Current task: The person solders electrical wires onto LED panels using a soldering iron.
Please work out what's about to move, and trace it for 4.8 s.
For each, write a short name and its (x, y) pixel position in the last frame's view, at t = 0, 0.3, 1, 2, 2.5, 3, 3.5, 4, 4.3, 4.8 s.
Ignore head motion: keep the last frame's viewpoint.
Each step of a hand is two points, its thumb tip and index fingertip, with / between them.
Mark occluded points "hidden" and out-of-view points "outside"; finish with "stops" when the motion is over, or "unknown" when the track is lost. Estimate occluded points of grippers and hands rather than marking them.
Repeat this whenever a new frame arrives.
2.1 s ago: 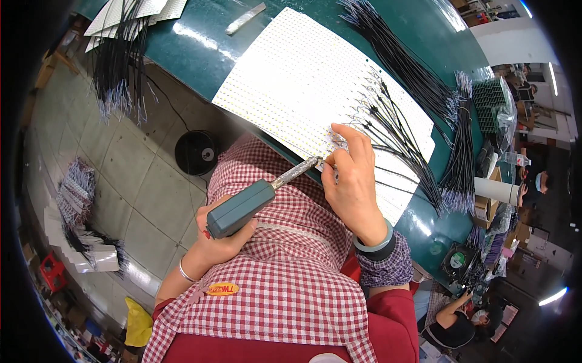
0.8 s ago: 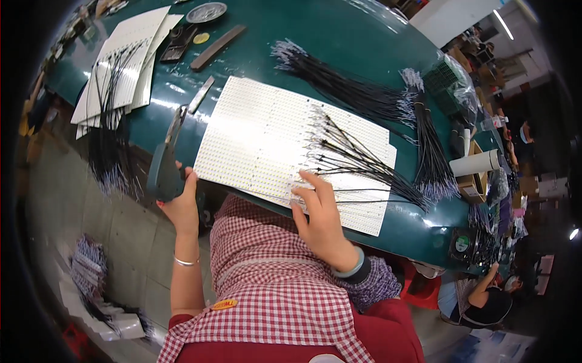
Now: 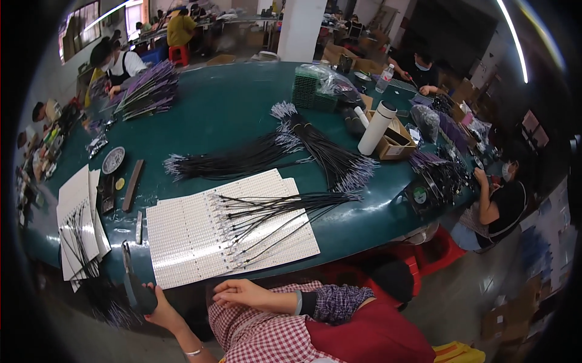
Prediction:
dark green soldering gun: (136, 289) (145, 318) (153, 335) (168, 315) (171, 312) (176, 316) (217, 326) (221, 324) (212, 331) (203, 325)
white LED panel with soldered wires: (227, 229) (222, 233) (231, 184) (238, 234) stops
left hand: (154, 287)/(142, 283) (168, 313)/(148, 309) (169, 327)/(155, 325) (188, 309)/(170, 302) (190, 307)/(175, 299) (195, 311)/(180, 303) (228, 329)/(219, 322) (229, 328)/(221, 321) (228, 331)/(219, 323) (222, 327)/(213, 320)
right hand: (222, 295)/(216, 291) (219, 271)/(214, 257) (279, 205)/(261, 187) (242, 252)/(231, 251) (245, 264)/(236, 260) (241, 267)/(234, 263) (240, 263)/(235, 260) stops

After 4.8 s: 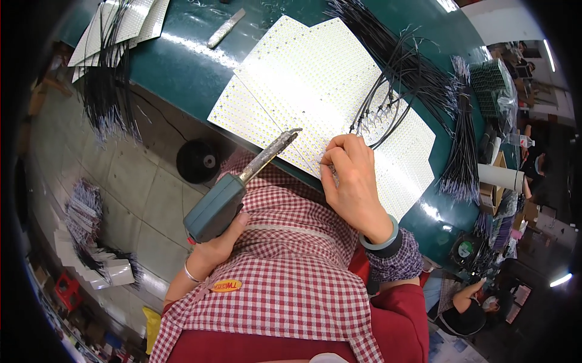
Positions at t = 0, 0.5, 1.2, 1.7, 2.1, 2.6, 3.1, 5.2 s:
dark green soldering gun: (222, 201) (190, 189) (254, 168) (314, 169) (317, 147) (72, 228) (94, 243) (223, 184)
white LED panel with soldered wires: (334, 123) (334, 123) (346, 126) (345, 127) (362, 114) (232, 66) hidden (117, 9)
left hand: (245, 219)/(239, 202) (218, 200)/(204, 179) (284, 192)/(272, 163) (326, 182)/(322, 169) (341, 168)/(346, 155) (93, 191)/(69, 193) (104, 221)/(90, 225) (242, 212)/(235, 184)
right hand: (328, 166)/(330, 160) (410, 155)/(421, 144) (393, 160)/(408, 144) (398, 161)/(412, 148) (411, 156)/(418, 150) (324, 103)/(312, 79) (137, 11)/(138, 17) (341, 165)/(346, 161)

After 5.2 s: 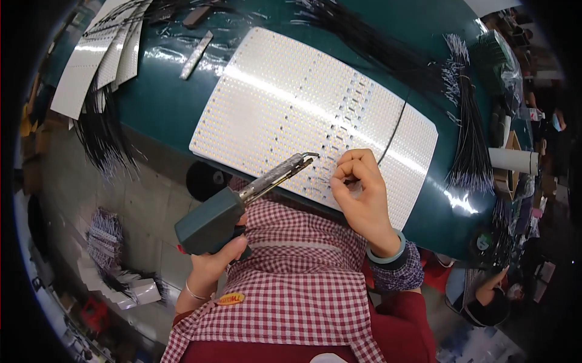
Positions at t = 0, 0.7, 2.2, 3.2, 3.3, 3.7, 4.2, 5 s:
dark green soldering gun: (218, 216) (244, 251) (238, 249) (247, 250) (244, 253) (232, 244) (231, 247) (242, 253)
black wire lead: (395, 132) (388, 157) (383, 157) (382, 156) (382, 155) (388, 148) (372, 139) (375, 148)
left hand: (239, 241)/(230, 214) (256, 260)/(251, 246) (252, 261)/(247, 248) (257, 259)/(251, 247) (256, 259)/(250, 248) (251, 256)/(245, 241) (247, 256)/(242, 241) (254, 259)/(248, 247)
right hand: (334, 182)/(339, 178) (327, 197)/(333, 197) (325, 200)/(330, 195) (321, 195)/(324, 193) stops

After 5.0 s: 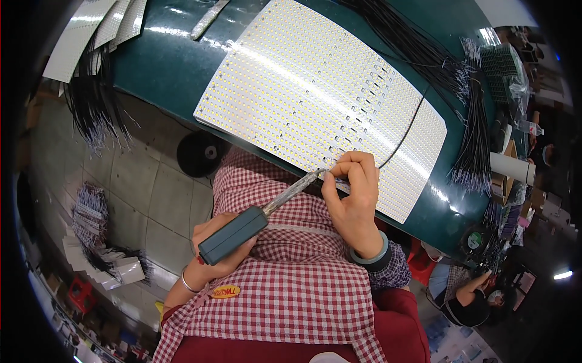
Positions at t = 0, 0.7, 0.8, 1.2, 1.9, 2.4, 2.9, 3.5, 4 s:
dark green soldering gun: (240, 231) (218, 195) (213, 190) (202, 182) (206, 176) (209, 183) (224, 206) (237, 214) (250, 217)
black wire lead: hidden hidden hidden hidden (404, 52) (427, 89) (423, 114) (421, 121) (420, 122)
left hand: (253, 237)/(248, 224) (239, 213)/(233, 190) (236, 207)/(231, 184) (225, 196)/(219, 177) (230, 191)/(225, 170) (234, 200)/(228, 175) (245, 223)/(239, 198) (255, 231)/(251, 215) (261, 230)/(257, 213)
right hand: (330, 177)/(336, 173) (333, 180)/(339, 175) (342, 169)/(347, 163) (391, 59)/(390, 54) (341, 16)/(342, 10) (356, 82)/(355, 81) (347, 158)/(347, 153) (339, 166)/(345, 160) (338, 166)/(344, 161)

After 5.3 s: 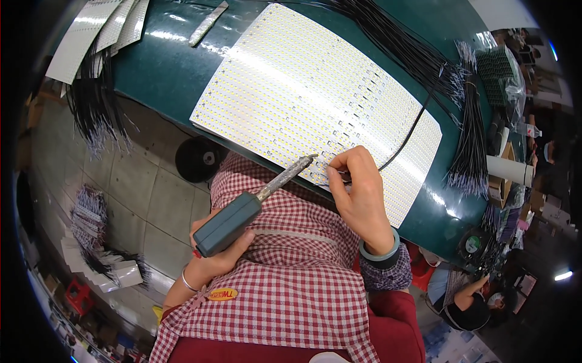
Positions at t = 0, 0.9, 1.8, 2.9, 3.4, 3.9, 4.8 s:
dark green soldering gun: (235, 219) (225, 219) (221, 217) (219, 218) (229, 222) (239, 228) (228, 229)
left hand: (250, 233)/(245, 217) (247, 235)/(242, 217) (243, 234)/(239, 217) (240, 242)/(237, 219) (245, 241)/(240, 224) (249, 241)/(243, 227) (243, 241)/(239, 226)

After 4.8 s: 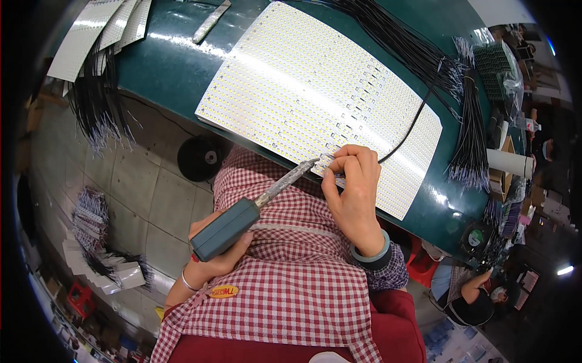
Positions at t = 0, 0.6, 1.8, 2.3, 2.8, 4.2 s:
dark green soldering gun: (233, 224) (196, 175) (193, 149) (196, 159) (205, 170) (228, 185)
black wire lead: (415, 121) hidden (412, 104) stops
black wire lead: hidden hidden (389, 21) (407, 6) hidden (434, 189)
left hand: (248, 236)/(244, 221) (207, 215)/(221, 177) (224, 172)/(218, 144) (231, 186)/(224, 158) (238, 198)/(220, 155) (255, 215)/(248, 186)

